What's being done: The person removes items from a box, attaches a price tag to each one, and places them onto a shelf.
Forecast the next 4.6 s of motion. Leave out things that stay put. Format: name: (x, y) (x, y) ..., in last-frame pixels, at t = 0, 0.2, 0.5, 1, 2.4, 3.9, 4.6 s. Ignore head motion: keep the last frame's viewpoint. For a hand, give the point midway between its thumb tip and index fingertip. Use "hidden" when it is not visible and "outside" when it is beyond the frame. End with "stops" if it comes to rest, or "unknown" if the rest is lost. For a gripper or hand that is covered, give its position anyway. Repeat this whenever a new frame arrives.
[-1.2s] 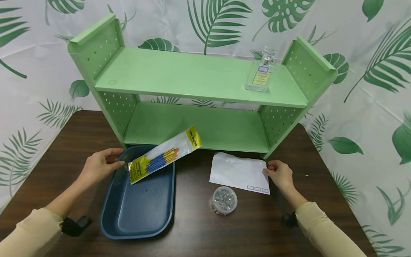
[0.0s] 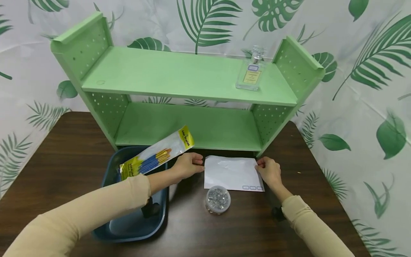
white sticker backing sheet: (233, 173) (233, 174) (233, 174) (233, 174) (229, 170) (222, 149) (220, 153)
small blue-bordered price sticker: (246, 187) (246, 187) (246, 187) (246, 187) (240, 187) (224, 167) (225, 172)
small blue-bordered price sticker: (252, 188) (252, 188) (252, 188) (252, 188) (247, 188) (230, 171) (232, 176)
left hand: (205, 163) (207, 163) (206, 164) (209, 165) (206, 158) (225, 165) (226, 171)
right hand: (260, 165) (260, 165) (260, 165) (259, 165) (261, 164) (253, 155) (252, 157)

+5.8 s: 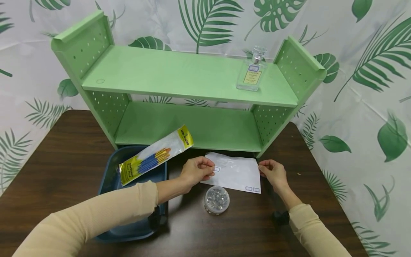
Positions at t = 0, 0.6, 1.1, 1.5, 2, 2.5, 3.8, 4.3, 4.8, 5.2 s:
round clear tub of metal pins: (216, 201) (216, 201) (216, 201) (216, 201) (215, 196) (215, 194) stops
small blue-bordered price sticker: (217, 169) (224, 169) (222, 187) (216, 208) hidden hidden hidden hidden hidden hidden
left hand: (216, 168) (222, 169) (220, 188) (214, 207) (212, 209) (213, 207) (211, 205) (211, 204) (210, 203) (208, 200)
right hand: (262, 165) (233, 167) (228, 189) (222, 209) (220, 210) (220, 208) (223, 192) stops

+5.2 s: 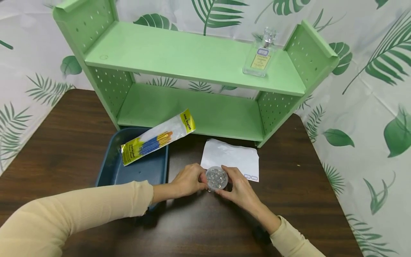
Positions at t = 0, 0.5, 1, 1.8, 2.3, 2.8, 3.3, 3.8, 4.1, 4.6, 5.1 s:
round clear tub of metal pins: (216, 179) (215, 180) (215, 180) (216, 180) (216, 180) (215, 180) (215, 180) (213, 168) (211, 120) (193, 55) (189, 53)
left hand: (208, 186) (195, 151) (132, 102) (99, 93) (103, 92) stops
right hand: (220, 179) (220, 179) (220, 180) (220, 180) (221, 180) (220, 180) (220, 180) (220, 167) (221, 120) (202, 53) (198, 49)

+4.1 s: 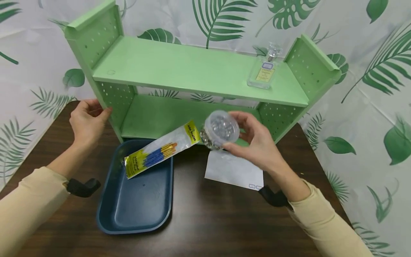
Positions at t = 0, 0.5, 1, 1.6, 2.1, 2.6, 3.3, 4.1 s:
round clear tub of metal pins: (219, 131) (202, 69) (197, 66) (195, 67) stops
small blue-bordered price sticker: hidden (196, 77) (191, 71) stops
left hand: (110, 105) (108, 105) (109, 106) (108, 106) (108, 106) (108, 106) (106, 114) (116, 145)
right hand: (228, 131) (210, 66) (204, 62) (201, 61) (201, 59) (210, 55) (211, 106) (203, 137)

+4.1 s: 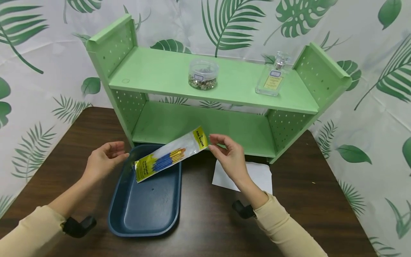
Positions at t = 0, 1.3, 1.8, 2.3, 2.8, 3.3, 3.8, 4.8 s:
yellow packet of paintbrushes: (171, 155) (171, 155) (177, 161) (184, 174) (219, 199) (231, 207) stops
left hand: (128, 149) (132, 156) stops
right hand: (211, 142) (196, 150) (201, 160) (216, 182) (245, 216) (259, 223) (273, 190) (272, 174)

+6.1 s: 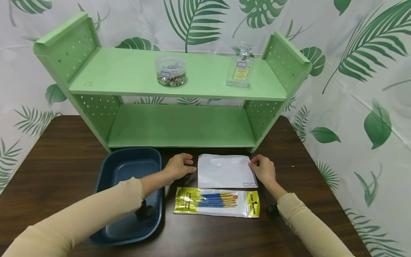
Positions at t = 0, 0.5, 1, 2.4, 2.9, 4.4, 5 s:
white sticker backing sheet: (226, 171) (226, 171) (226, 172) (213, 148) (204, 149) (218, 168) (219, 166)
small blue-bordered price sticker: (247, 184) (247, 184) (247, 184) (226, 170) (217, 173) (216, 185) (214, 180)
left hand: (195, 162) (200, 167) (201, 168) (203, 167) (218, 170) (216, 183) (212, 179)
right hand: (253, 163) (253, 164) (253, 164) (245, 152) (238, 154) (247, 162) (249, 160)

